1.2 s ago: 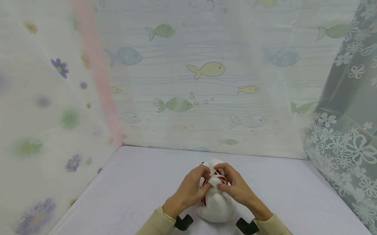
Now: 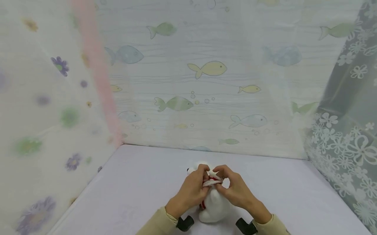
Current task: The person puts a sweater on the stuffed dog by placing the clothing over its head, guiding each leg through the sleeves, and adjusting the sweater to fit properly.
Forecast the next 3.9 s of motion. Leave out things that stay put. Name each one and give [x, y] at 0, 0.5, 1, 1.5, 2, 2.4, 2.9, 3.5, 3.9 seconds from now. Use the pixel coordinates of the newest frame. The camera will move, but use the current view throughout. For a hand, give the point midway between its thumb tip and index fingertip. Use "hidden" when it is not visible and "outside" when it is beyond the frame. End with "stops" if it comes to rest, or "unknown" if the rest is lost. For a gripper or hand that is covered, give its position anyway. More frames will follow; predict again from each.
white stuffed dog: [213, 195] [214, 195] [214, 194] [214, 195] [212, 198] [212, 199] [212, 187] [211, 172] [212, 163]
red and white striped sweater: [213, 181] [214, 183] [214, 183] [215, 184] [212, 186] [211, 188] [210, 178] [211, 172] [211, 170]
left hand: [206, 176] [213, 181] [213, 183] [209, 181] [208, 182] [210, 179] [205, 175] [198, 173] [199, 175]
right hand: [213, 178] [219, 175] [216, 181] [218, 178] [217, 180] [212, 183] [218, 173] [223, 172] [223, 176]

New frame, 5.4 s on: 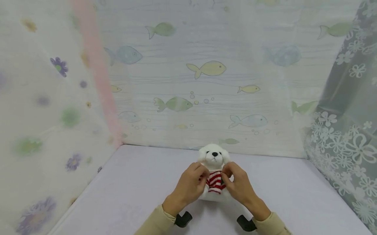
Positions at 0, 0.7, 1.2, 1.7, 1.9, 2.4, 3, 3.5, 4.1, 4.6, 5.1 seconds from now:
white stuffed dog: [214, 174] [209, 169] [208, 169] [208, 169] [206, 169] [210, 172] [212, 173] [211, 173] [213, 175] [211, 173] [212, 172]
red and white striped sweater: [215, 181] [210, 173] [209, 173] [209, 174] [207, 175] [210, 182] [209, 178] [206, 177] [209, 181] [209, 178] [211, 176]
left hand: [205, 175] [203, 186] [202, 186] [204, 177] [201, 174] [201, 176] [203, 172] [205, 174] [205, 174] [201, 173] [204, 176]
right hand: [221, 173] [215, 186] [214, 186] [214, 177] [216, 172] [217, 176] [215, 176] [213, 172] [214, 173] [214, 171] [217, 172]

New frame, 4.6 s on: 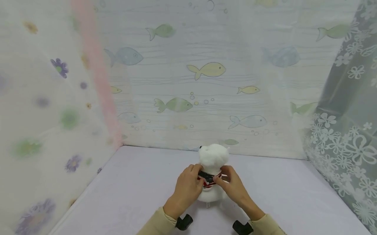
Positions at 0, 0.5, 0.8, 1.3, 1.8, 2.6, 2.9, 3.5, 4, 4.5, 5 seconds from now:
right hand: [214, 172] [217, 173] [213, 176] [211, 174] [214, 172] [214, 170] [211, 172] [209, 173] [210, 177] [210, 180] [211, 177]

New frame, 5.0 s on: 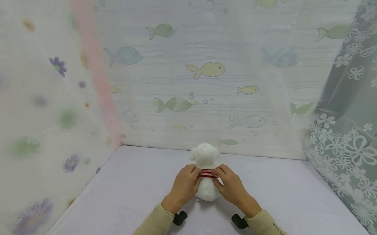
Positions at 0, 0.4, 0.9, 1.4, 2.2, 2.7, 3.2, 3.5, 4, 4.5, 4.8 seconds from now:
left hand: [201, 176] [200, 177] [200, 176] [200, 176] [202, 177] [200, 175] [202, 181] [199, 186] [197, 184] [195, 183] [191, 189]
right hand: [211, 177] [212, 179] [211, 178] [212, 175] [209, 177] [210, 176] [210, 180] [214, 187] [217, 185] [217, 184] [220, 191]

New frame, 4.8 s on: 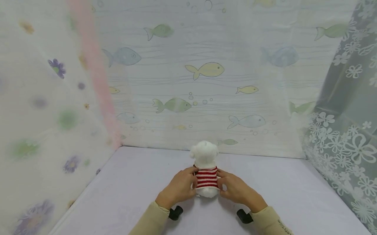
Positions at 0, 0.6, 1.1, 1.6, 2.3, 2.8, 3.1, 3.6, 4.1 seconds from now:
left hand: [191, 189] [199, 175] [203, 178] [196, 173] [200, 182] [193, 162] [196, 163] [206, 172] [195, 164]
right hand: [220, 191] [208, 175] [211, 174] [210, 175] [216, 173] [208, 168] [206, 169] [212, 165] [211, 167]

